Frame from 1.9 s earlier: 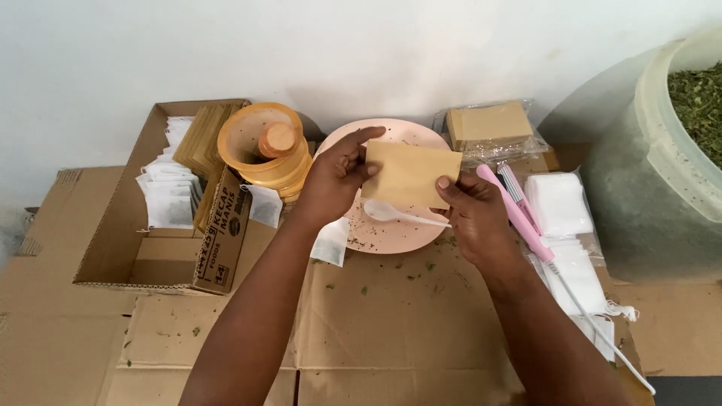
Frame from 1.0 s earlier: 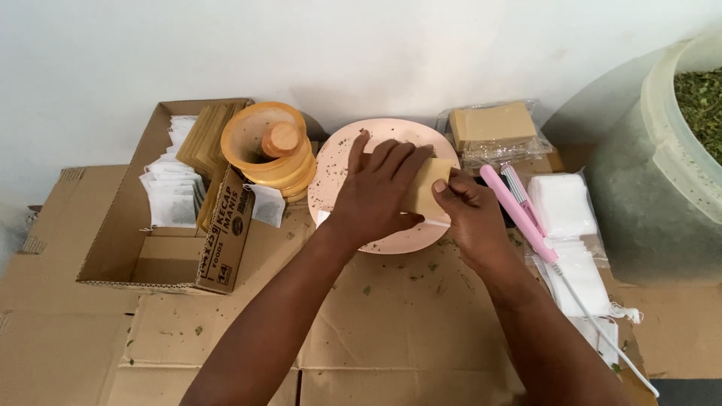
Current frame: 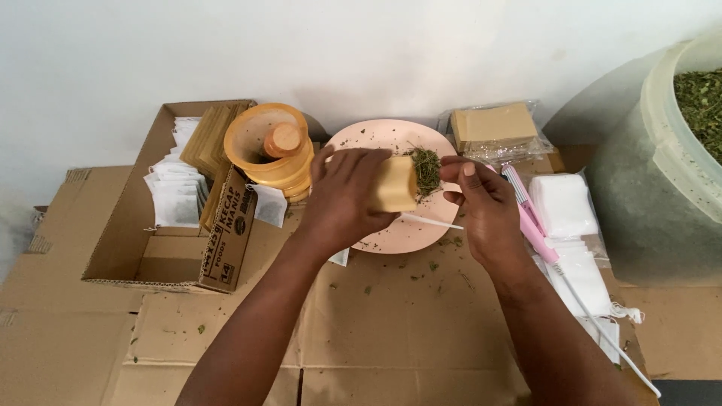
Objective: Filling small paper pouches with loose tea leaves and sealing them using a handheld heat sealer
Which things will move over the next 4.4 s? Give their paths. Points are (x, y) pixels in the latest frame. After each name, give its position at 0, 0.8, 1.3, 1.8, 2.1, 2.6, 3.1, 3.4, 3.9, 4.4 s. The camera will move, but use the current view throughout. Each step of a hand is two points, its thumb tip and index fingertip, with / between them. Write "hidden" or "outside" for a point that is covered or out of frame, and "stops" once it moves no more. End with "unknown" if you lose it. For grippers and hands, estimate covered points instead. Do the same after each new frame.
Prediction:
brown kraft paper pouch: (390, 184) (301, 228) (301, 225) (303, 226) (306, 227) (313, 227) stops
filled white tea bag: (340, 256) (340, 256) (340, 256) (340, 223) (367, 202) (352, 204) (348, 209) stops
left hand: (391, 215)/(387, 153) (323, 250)/(290, 204) (323, 248)/(289, 202) (325, 250)/(291, 203) (328, 250)/(296, 202) (327, 254)/(302, 203) (328, 256)/(307, 203) stops
right hand: (467, 163)/(445, 171) (407, 207)/(410, 205) (358, 218)/(350, 204) (353, 214)/(352, 212) (381, 191)/(382, 190) (370, 188)/(372, 189) (363, 195)/(364, 195) (364, 195)/(364, 196) (356, 200)/(359, 198) (347, 207)/(355, 202)

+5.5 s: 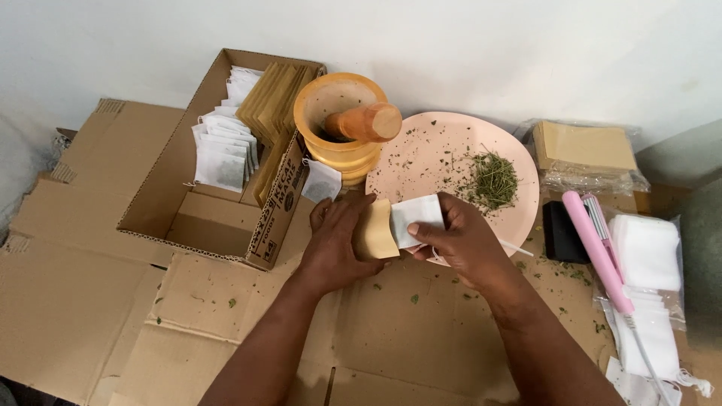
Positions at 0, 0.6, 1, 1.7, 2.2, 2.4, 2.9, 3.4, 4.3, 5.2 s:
brown kraft paper pouch: (376, 230) (378, 232) (378, 232) (379, 233) (385, 240) (408, 245) (439, 248) (443, 220) (447, 198) (446, 206)
filled white tea bag: (415, 220) (414, 222) (411, 224) (408, 228) (418, 237) (444, 249) (463, 259) (466, 226) (464, 224) hidden
left hand: (381, 261)/(374, 194) (383, 264)/(377, 198) (383, 263)/(377, 198) (383, 265)/(379, 199) (389, 280)/(399, 206) (408, 293)/(428, 215) (422, 280)/(470, 229) (435, 229)/(447, 203) (409, 187)/(420, 158) (433, 181)/(422, 152)
right hand: (407, 225)/(412, 215) (411, 228)/(416, 222) (403, 233)/(410, 229) (401, 234)/(410, 234) (460, 226)/(440, 207) (462, 252)/(444, 243) (484, 252)/(466, 248) (491, 231)/(481, 225) (474, 228)/(477, 234) (461, 237)/(464, 238)

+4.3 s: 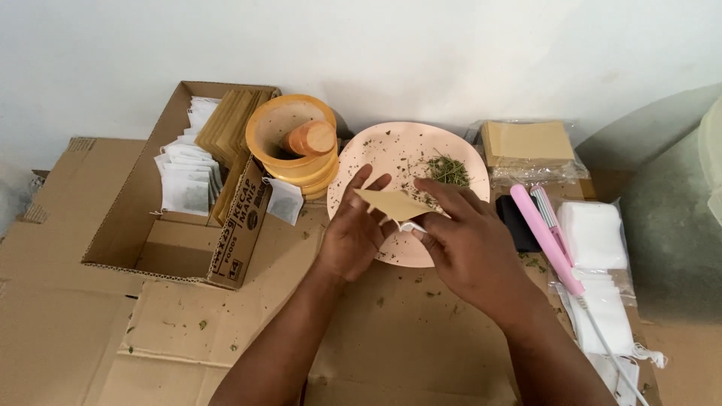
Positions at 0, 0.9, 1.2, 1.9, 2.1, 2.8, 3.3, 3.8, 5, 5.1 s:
brown kraft paper pouch: (393, 204) (397, 211) (397, 213) (387, 209) (384, 210) (383, 211) (382, 207) stops
left hand: (355, 197)/(370, 168) (381, 189)/(373, 163) (381, 193)/(372, 165) (369, 190)/(359, 160) (369, 190)/(361, 161) (362, 190)/(358, 162) (353, 186)/(355, 165) (356, 184)/(358, 166) (347, 180)/(352, 167) (346, 182)/(351, 169)
right hand: (417, 230)/(422, 235) (412, 239)/(415, 240) (413, 246)/(416, 238) (410, 249)/(412, 246) (403, 253)/(406, 250) (410, 253)/(408, 244) (385, 238)/(395, 231) (408, 224)/(403, 222) (415, 231)/(394, 221) (420, 228)/(401, 222)

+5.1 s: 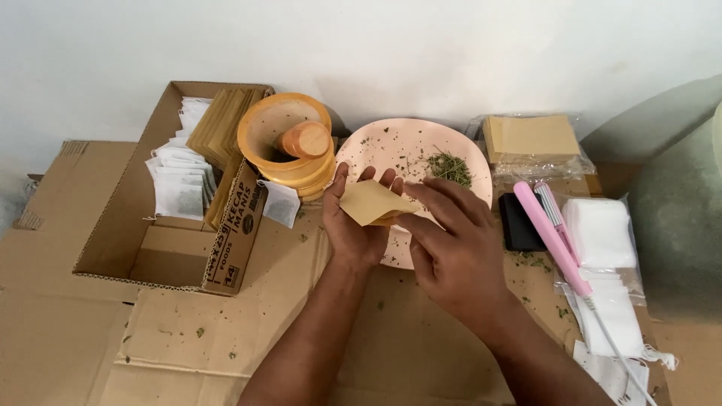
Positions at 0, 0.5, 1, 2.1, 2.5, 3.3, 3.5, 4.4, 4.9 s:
brown kraft paper pouch: (375, 202) (374, 202) (374, 201) (376, 204) (375, 208) (373, 206) (399, 199) (427, 237) (418, 231)
left hand: (341, 178)/(346, 165) (342, 178)/(346, 165) (341, 181)/(344, 169) (348, 186)/(347, 167) (346, 186)/(347, 168) (350, 188)/(345, 162) (381, 190)/(367, 159) (433, 221)/(425, 223) (405, 199)/(403, 216)
right hand: (418, 226)/(398, 220) (412, 229)/(392, 220) (416, 225)/(394, 215) (396, 237)/(387, 229) (386, 241)/(383, 239) (415, 209)/(414, 200) (433, 206)/(437, 197) (452, 209)/(452, 178) (448, 204)/(453, 178)

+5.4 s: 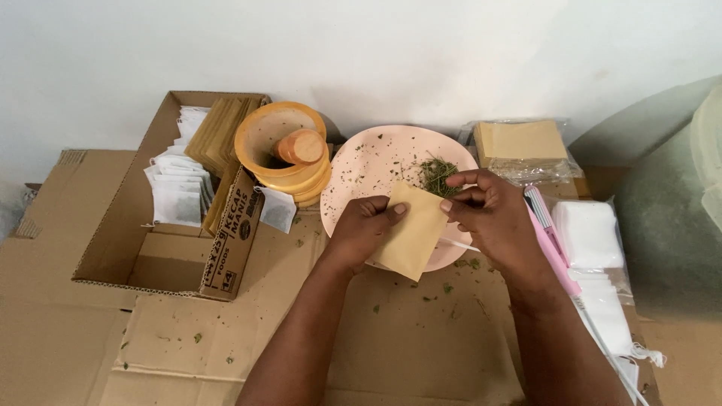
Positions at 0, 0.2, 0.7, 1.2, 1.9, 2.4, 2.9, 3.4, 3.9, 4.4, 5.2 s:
brown kraft paper pouch: (411, 230) (410, 232) (373, 237) (374, 239) (380, 244) (385, 252) (384, 255) (385, 253) (385, 253) (395, 245) (396, 243)
pink handheld heat sealer: (549, 241) (549, 241) (538, 236) (547, 233) (437, 226) (429, 233) (425, 230) (423, 229) (423, 228) (434, 224) (436, 221)
left hand: (399, 208)/(399, 220) (395, 209)/(395, 219) (364, 213)/(337, 233) (366, 218)/(356, 235) (368, 222)/(369, 234) (381, 226)/(377, 241) (390, 221)/(380, 240) (381, 227)/(383, 236) (384, 226)/(390, 232) (389, 244)/(388, 239) (395, 250)/(395, 238)
right hand: (443, 204)/(450, 182) (447, 208)/(452, 182) (530, 245)/(541, 226) (544, 244)/(566, 211) (438, 237)/(442, 202) (429, 236)/(426, 208) (424, 240)/(421, 214) (426, 233)/(422, 210) (427, 235)/(423, 214) (436, 228)/(431, 209) (437, 224)/(434, 204)

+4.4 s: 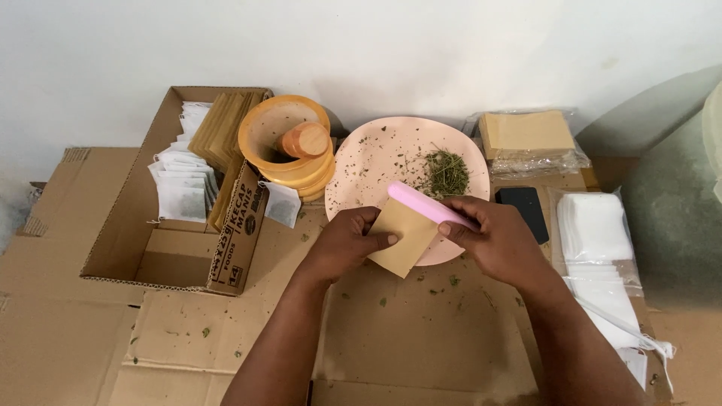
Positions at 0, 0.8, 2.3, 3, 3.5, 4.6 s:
pink handheld heat sealer: (444, 214) (446, 212) (424, 221) stops
left hand: (397, 236)/(396, 231) (403, 242)/(403, 229) (392, 225)/(391, 207) stops
right hand: (445, 219)/(439, 200) (446, 216)/(442, 195) (433, 232)/(431, 207) stops

